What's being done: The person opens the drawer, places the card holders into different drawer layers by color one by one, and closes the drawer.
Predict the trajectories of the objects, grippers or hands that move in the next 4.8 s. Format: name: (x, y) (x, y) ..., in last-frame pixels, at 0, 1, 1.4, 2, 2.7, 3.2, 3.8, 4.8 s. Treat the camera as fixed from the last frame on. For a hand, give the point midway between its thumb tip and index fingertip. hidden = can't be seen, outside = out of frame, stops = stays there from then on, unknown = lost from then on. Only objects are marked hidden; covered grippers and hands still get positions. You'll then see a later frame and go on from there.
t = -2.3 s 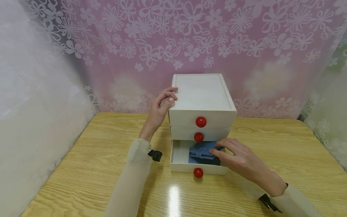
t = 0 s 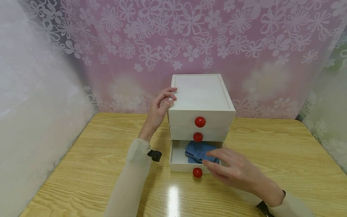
white drawer with red knob: (198, 162) (198, 161) (198, 162) (198, 161) (198, 159) (199, 158) (198, 155) (198, 152)
right hand: (209, 167) (203, 178) (203, 179) (203, 177) (203, 172) (204, 171) (203, 167) (203, 164)

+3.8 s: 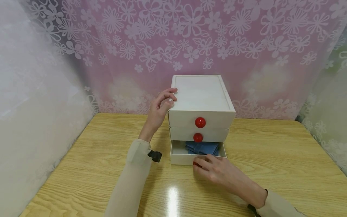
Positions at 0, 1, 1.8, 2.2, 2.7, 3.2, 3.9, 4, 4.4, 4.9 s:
white drawer with red knob: (198, 156) (198, 153) (198, 152) (198, 150) (197, 150) (198, 149) (198, 148) (198, 148) (198, 148) hidden
right hand: (203, 167) (203, 164) (202, 164) (200, 163) (200, 162) (200, 161) (201, 159) stops

